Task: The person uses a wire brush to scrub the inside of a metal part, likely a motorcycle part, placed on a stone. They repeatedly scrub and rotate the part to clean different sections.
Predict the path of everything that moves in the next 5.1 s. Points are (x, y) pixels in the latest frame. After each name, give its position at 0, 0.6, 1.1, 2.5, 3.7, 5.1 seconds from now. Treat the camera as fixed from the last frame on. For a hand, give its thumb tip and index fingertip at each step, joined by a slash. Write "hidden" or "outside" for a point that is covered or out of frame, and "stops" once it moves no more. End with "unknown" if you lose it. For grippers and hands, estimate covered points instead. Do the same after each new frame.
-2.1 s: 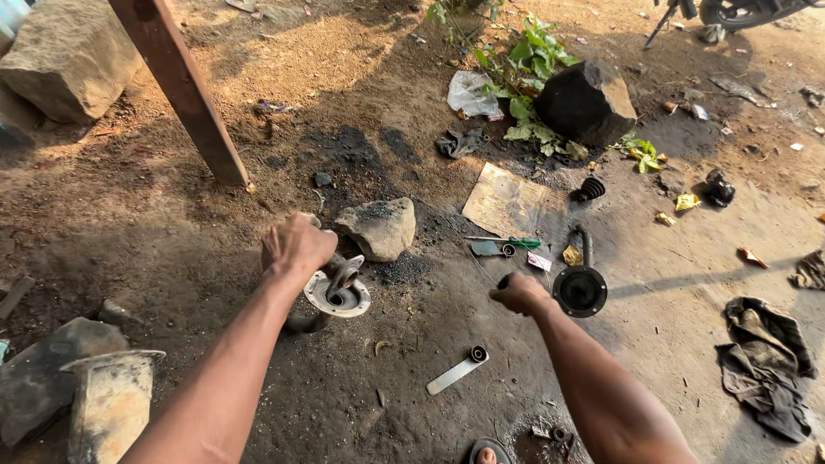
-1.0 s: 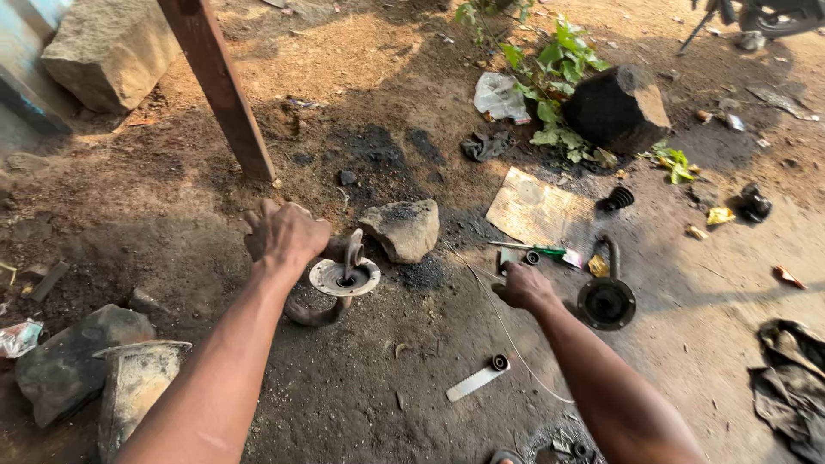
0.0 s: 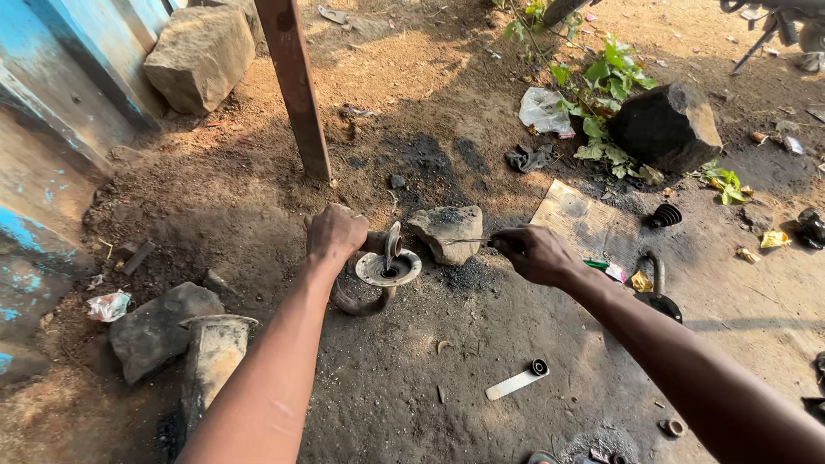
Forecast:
curved metal pipe with round flange: (376, 266) (371, 262) (362, 260) (366, 269) (352, 275) (353, 272)
long thin wire brush: (496, 241) (447, 239) (527, 255) (507, 256) (497, 257) (496, 258)
left hand: (352, 225)/(350, 236) (346, 221)/(343, 237) (331, 220)/(329, 237) (401, 232)/(378, 252) (375, 226)/(360, 253) (379, 214)/(357, 249)
right hand: (496, 246)/(490, 243) (441, 247)/(436, 237) (438, 234)/(427, 225) (418, 250)/(420, 210) (402, 254)/(396, 259) (409, 246)/(401, 254)

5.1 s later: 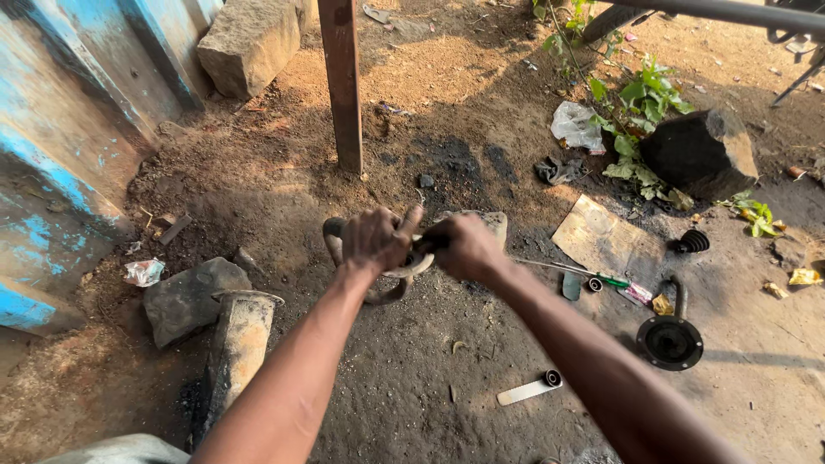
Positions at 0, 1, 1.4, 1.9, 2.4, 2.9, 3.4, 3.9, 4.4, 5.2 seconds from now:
long thin wire brush: (526, 260) (526, 251) (518, 267) (538, 257) (512, 333) (485, 346) (469, 276) (455, 215) (425, 234) (433, 226)
left hand: (415, 208)/(389, 241) (391, 205)/(378, 234) (393, 203)/(374, 235) (398, 201)/(381, 236) (406, 207)/(388, 238) (404, 204)/(385, 236) (391, 199)/(377, 236) (380, 198)/(370, 234) (397, 206)/(381, 237) (410, 241)/(418, 218)
right hand: (441, 241)/(432, 249) (427, 239)/(427, 232) (435, 232)/(432, 232) (443, 226)/(441, 232) (438, 234)/(429, 235) (437, 237)/(428, 234) (448, 233)/(433, 221) (458, 233)/(454, 222) (441, 241)/(427, 231) (437, 233)/(435, 228)

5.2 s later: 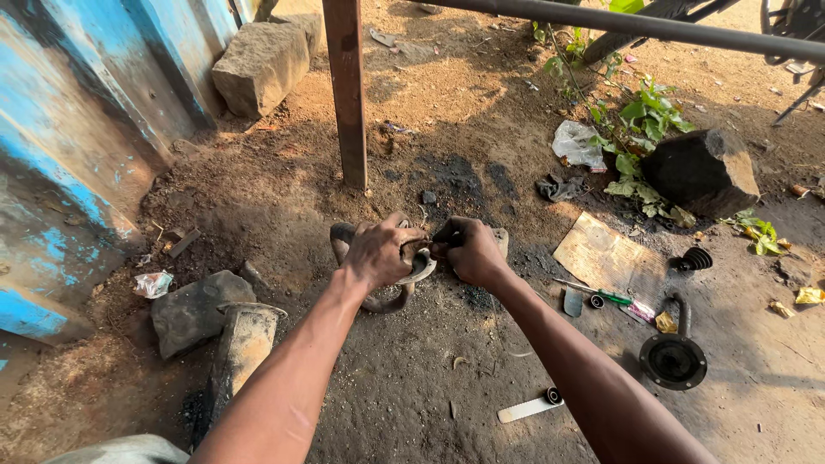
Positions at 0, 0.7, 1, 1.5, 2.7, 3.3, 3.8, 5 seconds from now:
curved metal pipe with round flange: (392, 267) (371, 256) (374, 261) (370, 261) (389, 264) stops
long thin wire brush: (436, 242) (446, 237) (454, 240) (454, 232) (441, 237) (440, 228) hidden hidden
left hand: (412, 257)/(420, 235) (391, 239)/(388, 213) (407, 253)/(390, 211) (401, 245)/(387, 212) (407, 245)/(396, 246) (398, 246)/(397, 240) (415, 251)/(410, 242) (415, 255)/(397, 252)
right hand: (439, 250)/(438, 245) (464, 239)/(455, 231) (464, 247)/(452, 243) (463, 240)/(452, 231) (440, 241)/(434, 237) (442, 236)/(433, 235) (435, 251)/(425, 249) (427, 260)/(419, 258)

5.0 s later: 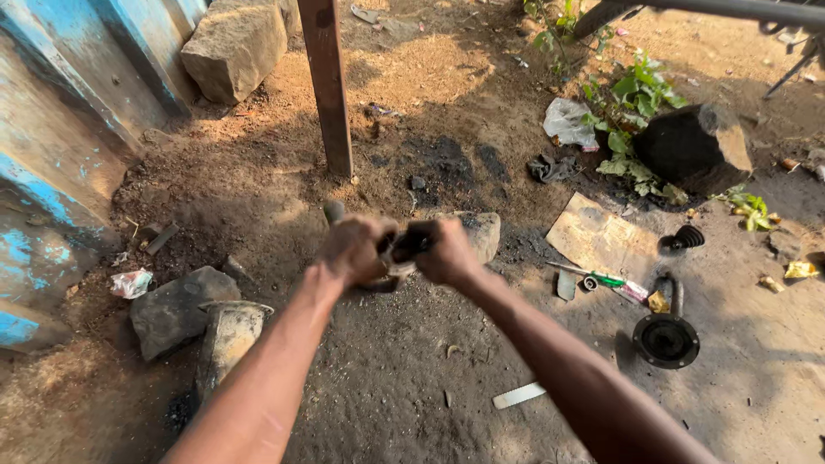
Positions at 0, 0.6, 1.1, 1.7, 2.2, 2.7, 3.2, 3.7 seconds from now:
curved metal pipe with round flange: (376, 253) (386, 247) (382, 238) (386, 233) (373, 223) (372, 224) (370, 221) (372, 217)
long thin wire brush: hidden (523, 260) (516, 264) (530, 244) (469, 225) (460, 210) (428, 208) (423, 194)
left hand: (405, 242)/(387, 238) (404, 247)/(387, 252) (403, 242)/(384, 244) (389, 252)/(407, 239) (390, 238)/(386, 218) (376, 230)/(376, 212) (383, 234)/(377, 231) (374, 231)/(368, 210)
right hand: (419, 246)/(411, 244) (430, 251)/(426, 250) (424, 248)/(427, 247) (433, 251)/(440, 247) (471, 236)/(468, 238) (476, 217)/(471, 215) (434, 216)/(431, 220) (438, 205)/(434, 199)

